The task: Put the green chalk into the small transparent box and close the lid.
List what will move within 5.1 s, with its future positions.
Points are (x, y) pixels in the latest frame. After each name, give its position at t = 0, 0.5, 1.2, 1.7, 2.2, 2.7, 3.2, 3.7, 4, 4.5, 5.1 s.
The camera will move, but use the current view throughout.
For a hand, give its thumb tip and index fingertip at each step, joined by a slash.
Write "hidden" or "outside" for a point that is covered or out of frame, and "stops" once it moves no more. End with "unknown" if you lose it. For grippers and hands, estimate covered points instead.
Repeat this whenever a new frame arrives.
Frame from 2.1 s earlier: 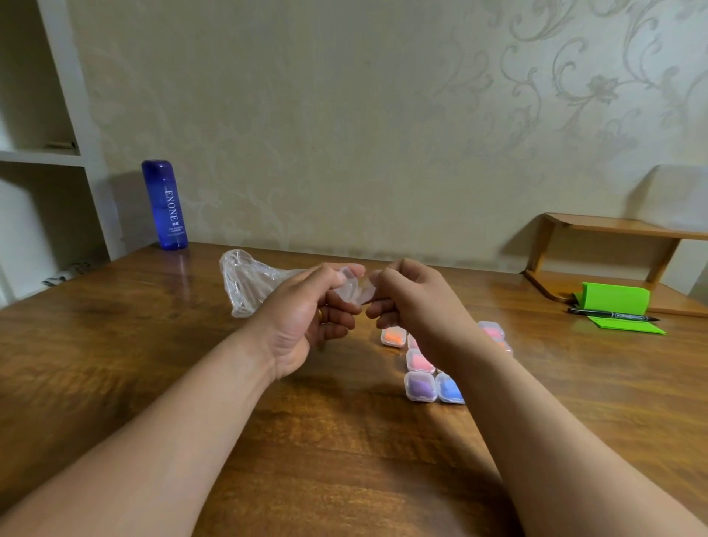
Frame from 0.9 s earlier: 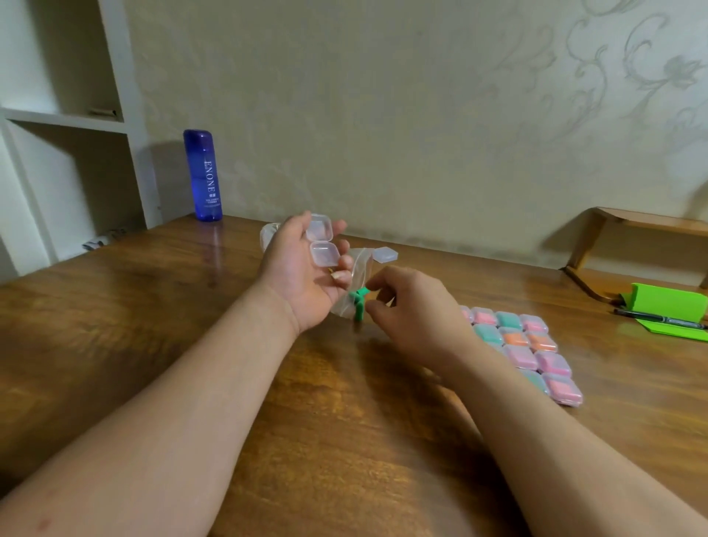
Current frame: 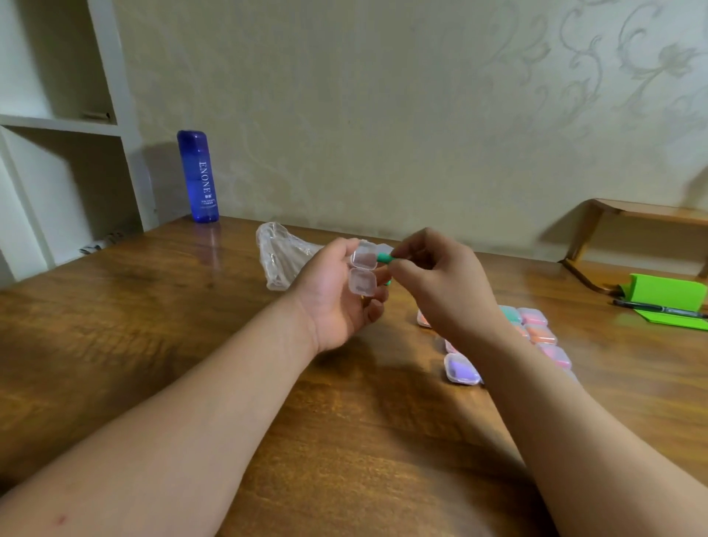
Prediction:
small rounded transparent box: (363, 276) (363, 273) (316, 248) (321, 251) (360, 275) (360, 278) (360, 277) (369, 280) (368, 281) (381, 273) (379, 285)
short green chalk piece: (384, 258) (363, 283) (320, 260) (325, 263) (360, 287) (360, 291) (359, 290) (369, 292) (368, 292) (380, 276) (376, 290)
short green chalk piece: hidden hidden (361, 291) (366, 278) (381, 254) (359, 279) (358, 282) (369, 283) (368, 284) (382, 271) (377, 287)
left hand: (363, 247)/(390, 261) (358, 245)/(392, 257) (310, 224)/(341, 230) (317, 227)/(347, 234) (356, 246)/(385, 259) (359, 251)/(395, 263) (354, 251)/(388, 260) (364, 251)/(397, 265) (358, 239)/(398, 268) (382, 258)/(405, 263) (387, 275)/(399, 271)
right hand: (396, 265)/(396, 262) (373, 282)/(370, 277) (366, 292)/(364, 282) (382, 280)/(380, 283) (394, 260)/(392, 257) (373, 279)/(367, 273) (372, 279)/(364, 276) (404, 242)/(395, 256) (403, 234)/(380, 256) (373, 284)/(390, 254) (391, 285)/(381, 261)

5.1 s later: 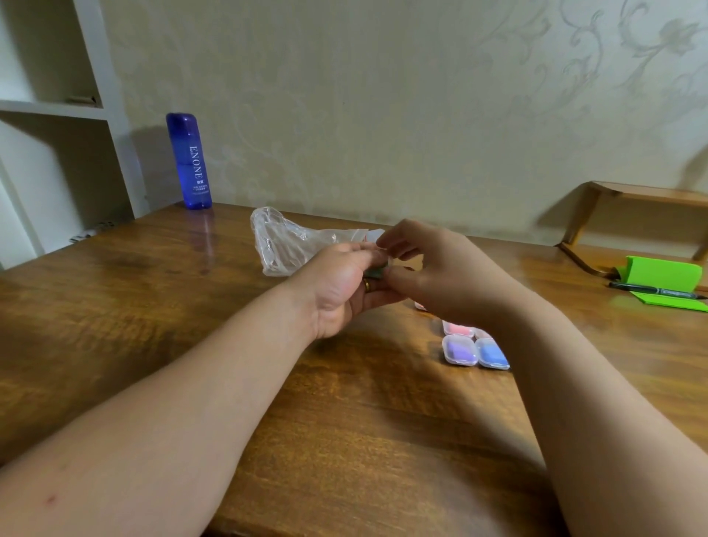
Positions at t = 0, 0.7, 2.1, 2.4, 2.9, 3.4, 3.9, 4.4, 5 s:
small rounded transparent box: (376, 268) (432, 251) (427, 318) stops
small rectangular transparent box: (378, 236) (378, 236) (378, 236) (378, 236) (378, 236) (395, 234) (420, 230) (410, 247) (394, 250)
short green chalk piece: (374, 273) (429, 252) (427, 320) stops
short green chalk piece: (375, 270) (430, 249) (427, 316) stops
left hand: (385, 258)/(397, 255) (374, 241)/(379, 240) (309, 212)/(335, 220) (298, 181)/(336, 201) (302, 174)/(322, 177) (300, 174)/(322, 178) (369, 208)/(381, 219) (406, 253)/(405, 230) (387, 222)/(406, 266)
right hand: (389, 268)/(378, 244) (425, 257)/(418, 234) (410, 273)/(412, 271) (413, 251)/(410, 253) (393, 232)/(389, 209) (377, 249)/(374, 236) (419, 214)/(407, 210) (420, 241)/(411, 226) (398, 264)/(393, 234)

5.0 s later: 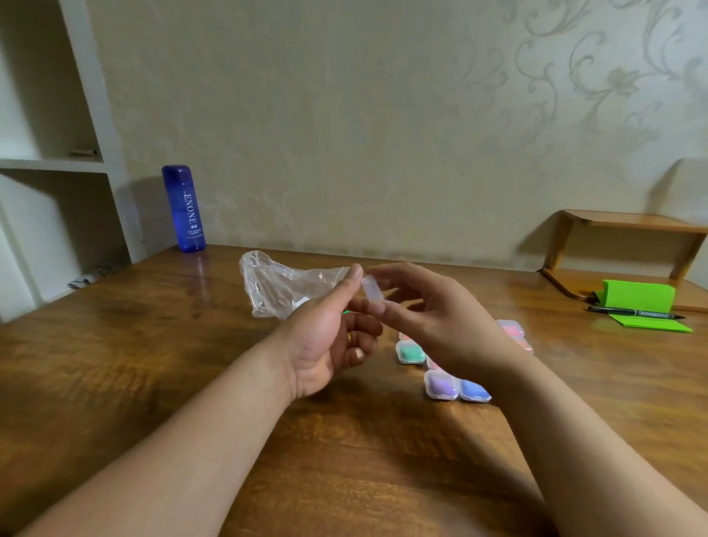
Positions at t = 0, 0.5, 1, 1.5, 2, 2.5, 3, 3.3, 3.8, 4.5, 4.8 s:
small rectangular transparent box: (372, 291) (383, 308) (376, 286) (391, 319) (296, 267) (285, 267) (321, 275) (341, 280) (340, 277) (315, 271) (328, 272)
short green chalk piece: (344, 310) (344, 310) (344, 310) (344, 310) (344, 310) (354, 295) (365, 278) (334, 279) (337, 294) (317, 289) (326, 290)
short green chalk piece: (365, 301) (365, 301) (365, 301) (365, 301) (365, 301) (365, 301) (365, 301) (365, 301) (364, 300) (364, 299) (355, 286)
left hand: (363, 265)/(385, 304) (378, 282)/(403, 284) (346, 267)/(365, 271) (395, 312)/(420, 312) (282, 246)/(317, 261) (269, 252)/(308, 258) (301, 255)/(331, 270) (318, 256)/(357, 272) (317, 255)/(358, 269) (297, 253)/(325, 268) (307, 252)/(338, 270)
right hand: (374, 305)/(370, 276) (389, 274)/(385, 299) (398, 273)/(385, 289) (397, 289)/(395, 295) (386, 270)/(382, 273) (352, 307)/(337, 304) (372, 278)/(368, 272) (345, 277)/(340, 273) (351, 270)/(343, 270) (366, 300)/(367, 299) (366, 298)/(366, 298)

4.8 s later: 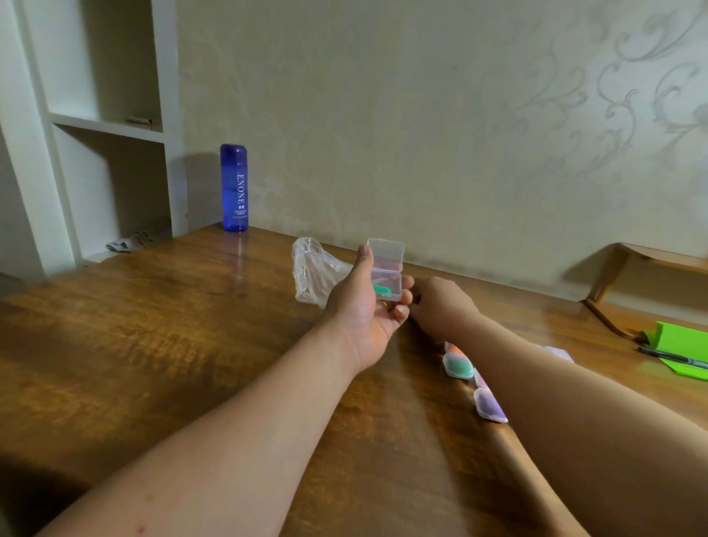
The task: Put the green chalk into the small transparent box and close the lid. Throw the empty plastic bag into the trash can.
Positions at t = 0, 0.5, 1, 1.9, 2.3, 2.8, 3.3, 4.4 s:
small rectangular transparent box: (386, 272) (392, 278) (394, 279) (411, 295) (418, 301) (448, 379) (448, 384) hidden
short green chalk piece: (382, 290) (387, 294) (388, 295) hidden hidden (447, 383) (446, 387) hidden
short green chalk piece: (406, 290) (402, 255) (394, 289) hidden hidden (450, 378) (449, 383) hidden
clear plastic bag: (317, 272) (317, 272) (317, 272) (317, 272) (317, 272) (317, 272) (317, 272) outside
left hand: (369, 250)/(394, 272) (377, 253)/(402, 275) (379, 254)/(405, 276) (410, 285)/(423, 291) (423, 292)/(430, 299) (368, 260)/(381, 270) (329, 256)/(348, 257) outside
right hand: (409, 303)/(409, 303) (415, 255)/(409, 251) (429, 256)/(421, 256) (412, 297)/(413, 276) (416, 318)/(420, 287) (441, 389)/(435, 356) (432, 325)/(425, 317) outside

